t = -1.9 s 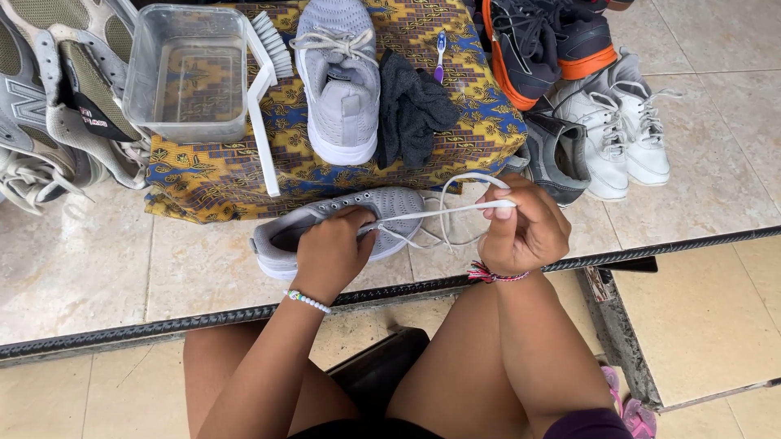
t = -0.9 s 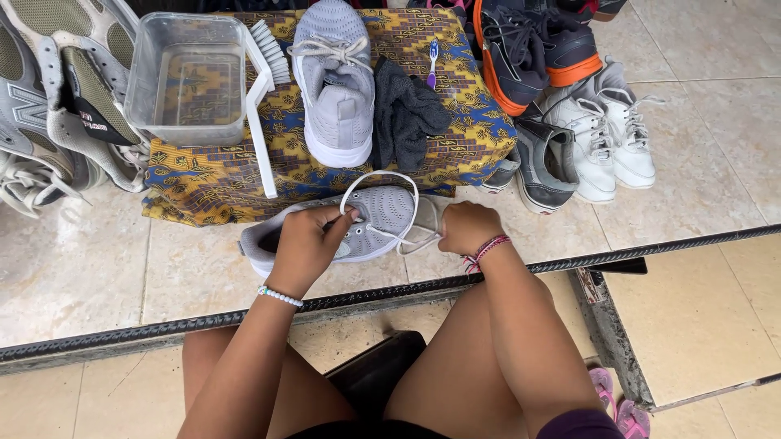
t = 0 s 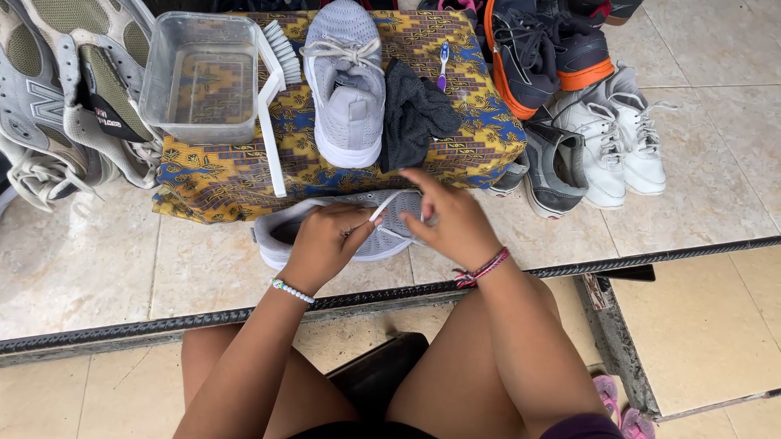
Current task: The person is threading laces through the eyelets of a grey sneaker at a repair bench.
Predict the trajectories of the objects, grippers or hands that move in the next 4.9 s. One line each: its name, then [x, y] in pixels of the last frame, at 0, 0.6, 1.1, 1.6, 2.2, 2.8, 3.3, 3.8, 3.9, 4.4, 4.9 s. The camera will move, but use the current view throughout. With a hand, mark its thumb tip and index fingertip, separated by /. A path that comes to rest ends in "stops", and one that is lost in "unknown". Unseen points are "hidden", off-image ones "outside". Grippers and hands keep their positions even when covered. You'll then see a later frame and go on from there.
grey mesh sneaker: [344, 228] [357, 234] [365, 236] [365, 236] [349, 236] [364, 235] [362, 240] [364, 241] [364, 241] [360, 239] [358, 243]
white shoelace: [397, 199] [420, 211] [408, 191] [422, 229] [402, 222] [411, 257] [403, 257] [395, 274] [397, 277] [398, 260] [354, 228]
left hand: [376, 221]/[381, 222] [373, 227]/[382, 208] [366, 202]/[364, 223] [367, 235]/[367, 186] [404, 250]/[406, 253] [366, 213]/[379, 197] [381, 203]/[377, 206] [376, 200]/[381, 202] stops
right hand: [408, 215]/[403, 175] [434, 188]/[421, 182] [458, 195]/[453, 193] [418, 216]/[389, 213] [400, 196]/[385, 200] [413, 223]/[401, 211] [397, 214]/[392, 214] [388, 212]/[388, 221] [387, 210]/[386, 216] [387, 209]/[389, 208] [387, 214]/[380, 214]

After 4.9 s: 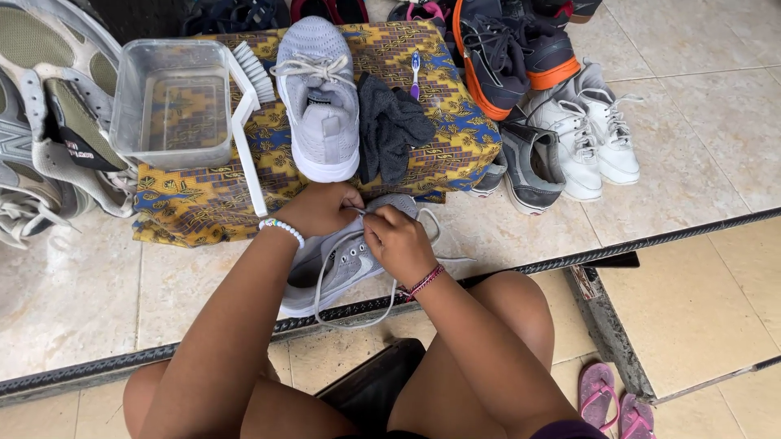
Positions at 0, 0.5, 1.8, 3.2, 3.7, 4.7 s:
grey mesh sneaker: [344, 256] [344, 259] [346, 258] [350, 257] [358, 263] [359, 264]
white shoelace: [339, 241] [339, 244] [342, 245] [351, 238] [390, 252] [402, 249]
left hand: [356, 211]/[364, 208] [359, 216]/[368, 213] [368, 214]/[368, 212] [361, 203]/[363, 203] [372, 203]/[364, 194] [366, 225]/[367, 219]
right hand: [370, 225]/[363, 226] [370, 232]/[370, 232] [371, 224]/[369, 219] [372, 216]/[377, 215] [378, 208]/[371, 205] [407, 216]/[408, 236]

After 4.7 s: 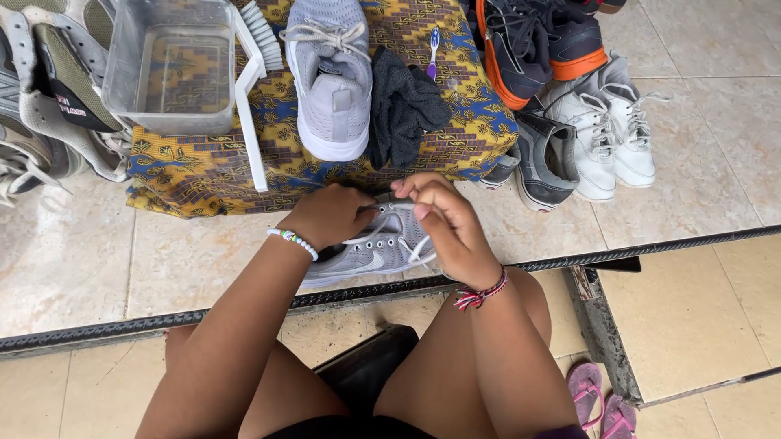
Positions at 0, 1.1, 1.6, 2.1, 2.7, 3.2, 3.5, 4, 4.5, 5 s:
grey mesh sneaker: [360, 249] [363, 245] [372, 243] [367, 239] [352, 231] [344, 236] stops
white shoelace: [409, 238] [400, 225] [401, 246] [402, 233] [430, 230] [401, 236] [413, 207] [403, 183] [394, 176] [399, 165]
left hand: [371, 209]/[372, 202] [356, 257]/[379, 199] [359, 259]/[379, 202] [359, 255]/[370, 201] [342, 238]/[349, 194] [400, 256]/[389, 252] [401, 241]/[397, 256] [387, 142]/[402, 152] [388, 162]/[400, 159] [403, 190]/[391, 145]
right hand: [418, 203]/[417, 224] [415, 189]/[400, 195] [409, 204]/[413, 210] [401, 178]/[394, 172] [444, 182]/[430, 161] [405, 232]/[406, 233] [422, 171]/[417, 172] [378, 242]/[397, 243] [393, 212]/[387, 199] [411, 175]/[403, 164]

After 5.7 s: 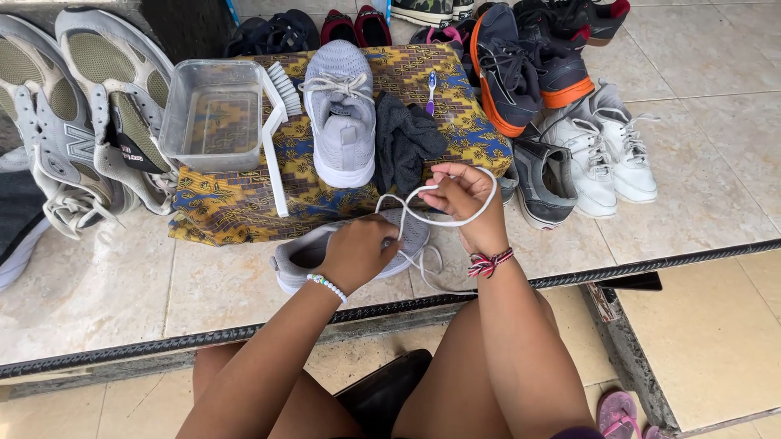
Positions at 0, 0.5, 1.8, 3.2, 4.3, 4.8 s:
white shoelace: [421, 213] [412, 262] stops
left hand: [394, 244]/[397, 237] [382, 228]/[373, 216] [374, 254]/[370, 245] [380, 245]/[372, 241] stops
right hand: [436, 176]/[432, 167] [395, 238]/[383, 204] [382, 233]/[372, 227] [386, 232]/[387, 239] stops

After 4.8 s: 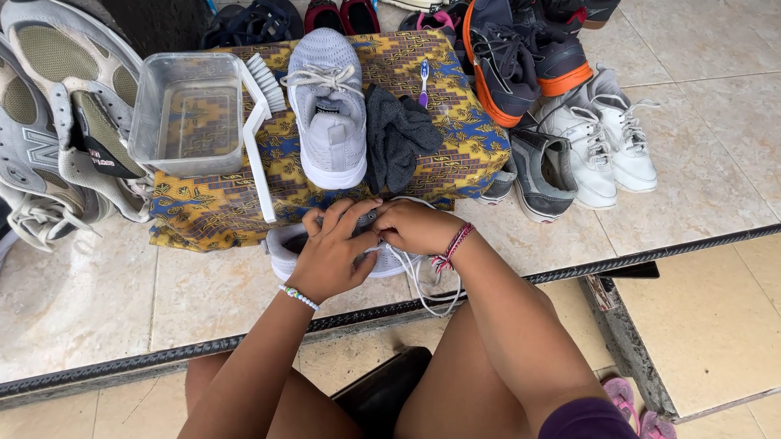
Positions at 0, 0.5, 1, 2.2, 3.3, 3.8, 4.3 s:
white shoelace: [412, 271] [413, 271] [414, 271] [416, 269] [409, 272] [395, 255] [407, 259]
right hand: [381, 235]/[381, 241] [383, 236]/[383, 241] [381, 236]/[379, 241] [384, 239]/[371, 227] [381, 242]/[374, 241] [389, 267]/[393, 255] [388, 233]/[388, 256]

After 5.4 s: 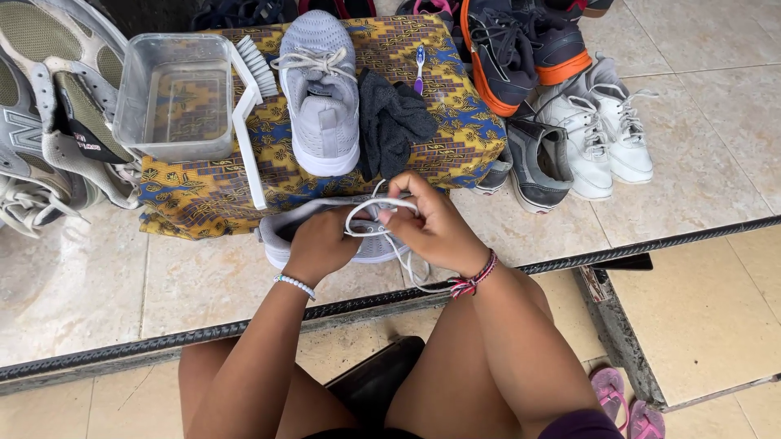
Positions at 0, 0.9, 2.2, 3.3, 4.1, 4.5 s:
white shoelace: [381, 229] [393, 232] [401, 237] [379, 227] [386, 241] [371, 243]
left hand: [361, 232]/[368, 217] [354, 224]/[367, 216] [379, 233]/[373, 216] [365, 233]/[366, 213] [404, 271]/[370, 260] [372, 238]/[375, 227]
right hand: [384, 219]/[389, 203] [402, 192]/[389, 193] [437, 222]/[404, 197] [387, 231]/[392, 235] [396, 224]/[399, 231] [398, 232]/[380, 230]

